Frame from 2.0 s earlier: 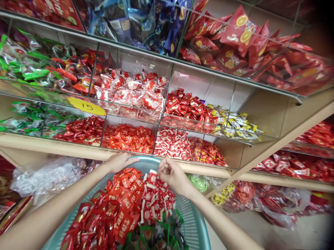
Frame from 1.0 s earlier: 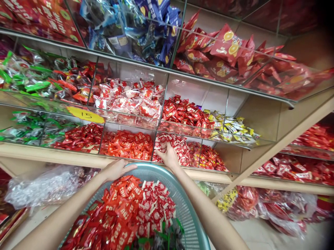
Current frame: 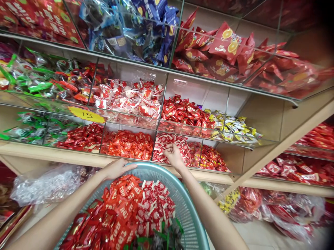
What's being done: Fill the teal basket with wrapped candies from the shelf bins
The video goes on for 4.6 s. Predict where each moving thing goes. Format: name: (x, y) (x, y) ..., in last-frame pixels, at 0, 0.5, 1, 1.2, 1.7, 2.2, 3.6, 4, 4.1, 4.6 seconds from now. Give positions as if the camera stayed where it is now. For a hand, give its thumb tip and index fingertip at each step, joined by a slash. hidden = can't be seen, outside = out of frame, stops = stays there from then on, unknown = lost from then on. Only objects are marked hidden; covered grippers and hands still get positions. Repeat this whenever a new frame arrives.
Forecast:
right hand: (164, 151)/(167, 148) (156, 186)/(159, 182) (151, 191)/(154, 189) (150, 192)/(153, 190) (161, 152)/(164, 150) (158, 149)/(161, 148) (154, 193)/(154, 192) (137, 215)/(138, 203) (135, 217)/(138, 203) (144, 205)/(141, 198)

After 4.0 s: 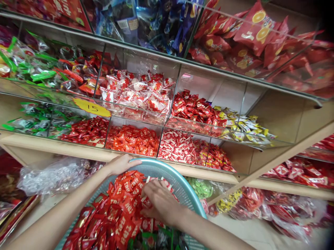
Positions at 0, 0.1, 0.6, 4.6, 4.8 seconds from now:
teal plastic basket: (135, 218) (134, 218) (135, 218) (149, 227) (153, 223)
left hand: (140, 162)/(132, 169) (140, 162)/(132, 169) (141, 162)/(132, 169) (145, 171)/(140, 181) (150, 172)/(142, 181)
right hand: (142, 211)/(144, 199) (140, 212)/(143, 199) (150, 201)/(147, 195) (201, 216)/(196, 203) (202, 217)/(197, 205)

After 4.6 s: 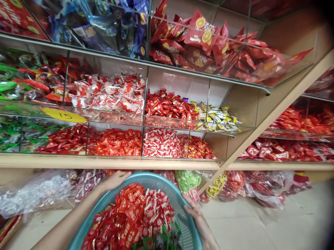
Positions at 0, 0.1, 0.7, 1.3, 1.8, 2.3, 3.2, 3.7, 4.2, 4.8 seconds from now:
teal plastic basket: (139, 224) (143, 220) (143, 213) (149, 217) (147, 222) (145, 221) (143, 213) (146, 217) stops
red and white wrapped candy: hidden hidden hidden hidden (163, 169) (158, 191) hidden hidden hidden hidden
red and white wrapped candy: hidden hidden hidden hidden hidden hidden hidden hidden (170, 146) (159, 181)
left hand: (132, 173)/(130, 182) (138, 172)/(132, 182) (136, 173)/(131, 182) (142, 172)/(135, 182) (137, 175)/(132, 185) stops
right hand: (186, 204)/(183, 193) (187, 205)/(184, 195) (166, 146)/(167, 142) (167, 137)/(168, 132) (166, 170)/(167, 164) (160, 193)/(156, 192) (164, 142)/(165, 137) (166, 144)/(166, 136) (169, 147)/(170, 137) (162, 185)/(160, 175)

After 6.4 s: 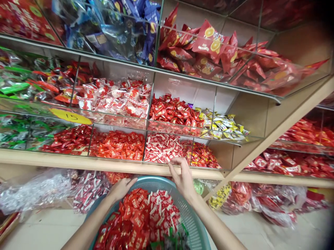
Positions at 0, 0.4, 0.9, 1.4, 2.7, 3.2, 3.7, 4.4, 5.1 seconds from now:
teal plastic basket: (146, 226) (146, 229) (149, 227) (146, 230) (141, 224) (135, 221) (137, 224) (144, 234) (146, 236)
left hand: (136, 179)/(131, 189) (132, 183)/(128, 194) (135, 182)/(130, 193) (137, 181)/(130, 191) (138, 179)/(131, 188) (142, 179)/(131, 186) (143, 179)/(132, 186) (146, 180)/(135, 189) (147, 181)/(136, 189)
right hand: (171, 165)/(170, 161) (173, 193)/(171, 188) (171, 199)/(173, 193) (175, 203)/(173, 200) unknown

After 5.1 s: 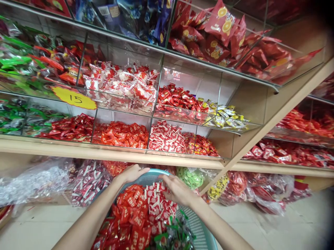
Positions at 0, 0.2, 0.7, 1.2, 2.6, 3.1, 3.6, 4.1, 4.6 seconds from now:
red and white wrapped candy: hidden hidden hidden hidden hidden hidden hidden (166, 138) (158, 169)
right hand: (166, 193)/(158, 178) (165, 195)/(158, 181) (170, 146)/(170, 143) (169, 150)/(169, 145) (158, 183)/(152, 180) (160, 147)/(160, 147) (163, 143)/(158, 140) (168, 142)/(164, 141) (165, 169)/(165, 168)

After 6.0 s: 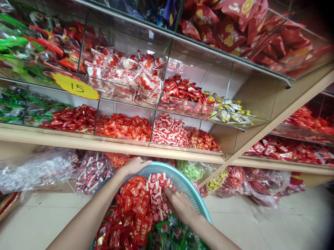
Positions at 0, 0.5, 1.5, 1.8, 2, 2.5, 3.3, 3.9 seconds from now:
red and white wrapped candy: hidden hidden (175, 128) (168, 162) (169, 181) hidden hidden hidden
right hand: (170, 198)/(167, 200) (170, 149)/(169, 148) (176, 131)/(173, 128) (176, 158)/(176, 158) (172, 185)/(172, 185) (169, 190)/(167, 191) (166, 137)/(161, 132) (166, 135)/(164, 132)

